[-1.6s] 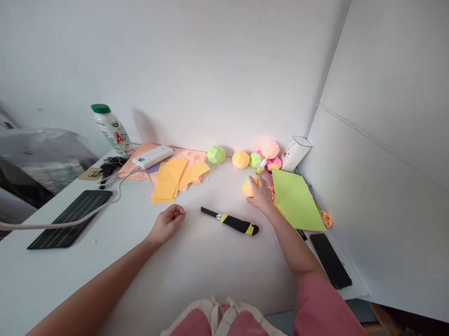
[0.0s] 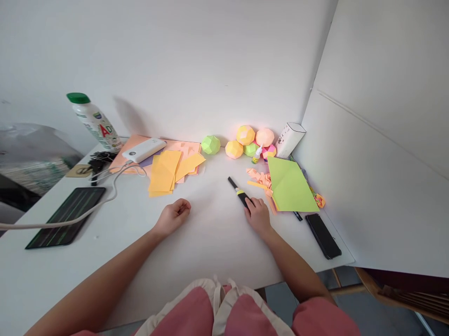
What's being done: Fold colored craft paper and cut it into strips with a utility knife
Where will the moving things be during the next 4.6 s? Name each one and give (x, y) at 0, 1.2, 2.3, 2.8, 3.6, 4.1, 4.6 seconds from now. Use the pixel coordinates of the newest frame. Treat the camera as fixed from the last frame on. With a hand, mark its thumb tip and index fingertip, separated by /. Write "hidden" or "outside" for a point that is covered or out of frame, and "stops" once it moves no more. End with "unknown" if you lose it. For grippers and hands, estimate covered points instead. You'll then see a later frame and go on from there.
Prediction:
black and yellow utility knife: (242, 195) (261, 192) stops
lime green paper sheet: (290, 186) (290, 186) (289, 178) (337, 156) (224, 238) (221, 220) (227, 215)
left hand: (189, 211)/(187, 210) (189, 213)/(189, 212) (190, 210)/(188, 208) (192, 211)/(191, 207) (202, 253)/(221, 248) (202, 246)/(214, 240) (201, 225)/(197, 234)
right hand: (246, 207)/(244, 199) (288, 208)/(284, 196) (294, 197)/(294, 208) (327, 201)/(316, 211) (257, 255)/(255, 269) (256, 255)/(250, 240) (244, 234)/(242, 234)

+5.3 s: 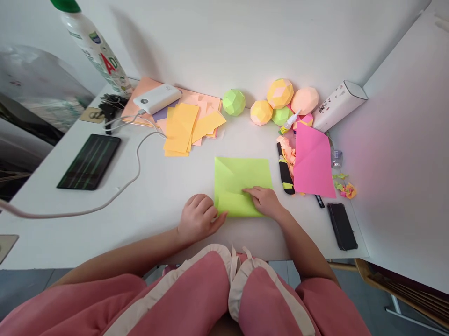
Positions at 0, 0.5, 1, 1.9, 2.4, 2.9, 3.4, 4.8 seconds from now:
left hand: (222, 209)/(211, 219) (214, 192)/(218, 184) (238, 224)/(250, 213) (236, 233)/(242, 210) (237, 233)/(241, 212) (236, 230)/(239, 212) (235, 228)/(237, 213) (233, 227)/(233, 209)
right hand: (252, 194)/(242, 189) (258, 187)/(251, 185) (254, 198)/(245, 190) (240, 193)/(230, 190) stops

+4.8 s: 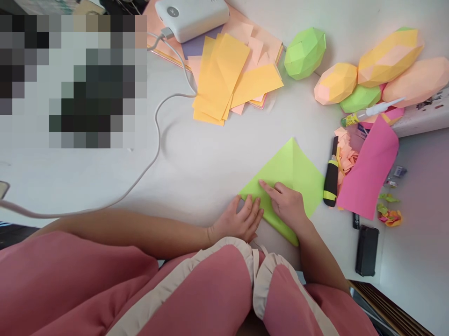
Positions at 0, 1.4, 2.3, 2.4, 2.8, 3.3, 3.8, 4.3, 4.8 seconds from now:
lime green paper sheet: (285, 188) (285, 187) (285, 190) (285, 190) (287, 191) (286, 194) (286, 194) (280, 188) (261, 192)
left hand: (260, 231)/(263, 210) (262, 232)/(257, 202) (242, 191)/(253, 178) stops
right hand: (275, 192)/(259, 182) (276, 192)/(259, 182) (272, 192)/(257, 182) (272, 191)/(257, 181) (264, 211)/(264, 192) (242, 209)/(241, 198) (253, 211)/(246, 204) (305, 229)/(318, 217) (293, 225)/(296, 212)

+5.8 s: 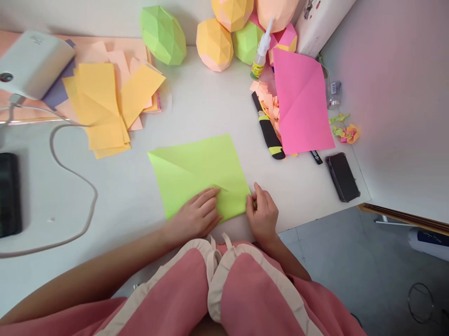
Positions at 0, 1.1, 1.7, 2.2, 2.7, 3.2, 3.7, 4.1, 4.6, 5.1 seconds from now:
left hand: (220, 214)/(216, 215) (219, 214)/(233, 202) (220, 214)/(234, 202) (220, 214)/(234, 203) (221, 214)/(232, 203) (221, 213)/(232, 203) (221, 213)/(232, 202) (221, 214)/(231, 202) (217, 208)/(225, 201) (213, 206)/(224, 201)
right hand: (251, 196)/(253, 183) (249, 202)/(265, 184) (254, 203)/(266, 186) (261, 205)/(264, 189) (244, 205)/(262, 185) (244, 205)/(260, 186) (242, 206)/(255, 188) (239, 209)/(251, 189) (212, 219)/(221, 196) (257, 209)/(261, 193)

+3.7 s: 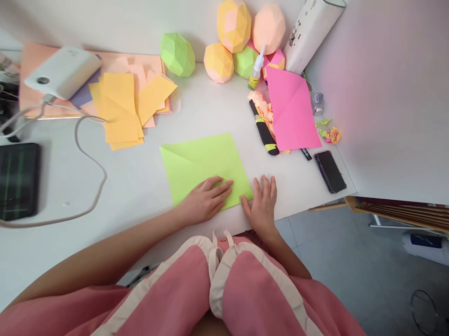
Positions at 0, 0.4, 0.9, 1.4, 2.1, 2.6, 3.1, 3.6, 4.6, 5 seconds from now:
lime green paper sheet: (207, 174) (207, 174) (207, 173) (207, 175) (205, 173) (204, 171) (206, 171) (212, 157) stops
left hand: (223, 201)/(234, 191) (224, 201)/(233, 191) (220, 196)/(227, 191) (216, 195)/(226, 191) (200, 215)/(209, 191) (203, 211)/(205, 188) (187, 231)/(199, 219) (180, 204)/(194, 198) (179, 205)/(190, 203) (179, 205)/(190, 204)
right hand: (243, 195)/(254, 179) (240, 197)/(251, 179) (215, 206)/(224, 185) (256, 196)/(259, 182) (198, 213)/(202, 192) (262, 185)/(263, 174) (222, 212)/(216, 212) (213, 196)/(202, 195) (233, 189)/(222, 190) (256, 187)/(244, 185)

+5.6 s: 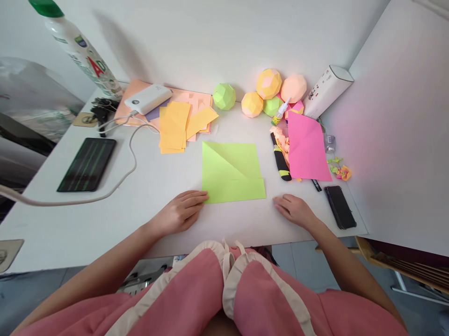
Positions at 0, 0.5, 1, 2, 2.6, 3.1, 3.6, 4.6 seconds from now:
black and yellow utility knife: (280, 159) (279, 155) (278, 156) (271, 219) (270, 220) (268, 227) (262, 226) (260, 211)
lime green paper sheet: (232, 173) (213, 174) (207, 186) (201, 179) stops
left hand: (198, 210)/(209, 210) (225, 201)/(230, 200) (234, 195)/(232, 176) (217, 180)/(222, 168) (217, 180)/(222, 168) (232, 191)/(234, 178) (242, 183)/(236, 166) (248, 187)/(237, 166)
right hand: (278, 204)/(272, 201) (276, 166)/(278, 159) (280, 168)/(280, 159) (285, 233)/(278, 223) (283, 233)/(276, 223) (280, 242)/(271, 231) (273, 245)/(265, 234) (269, 228)/(261, 218)

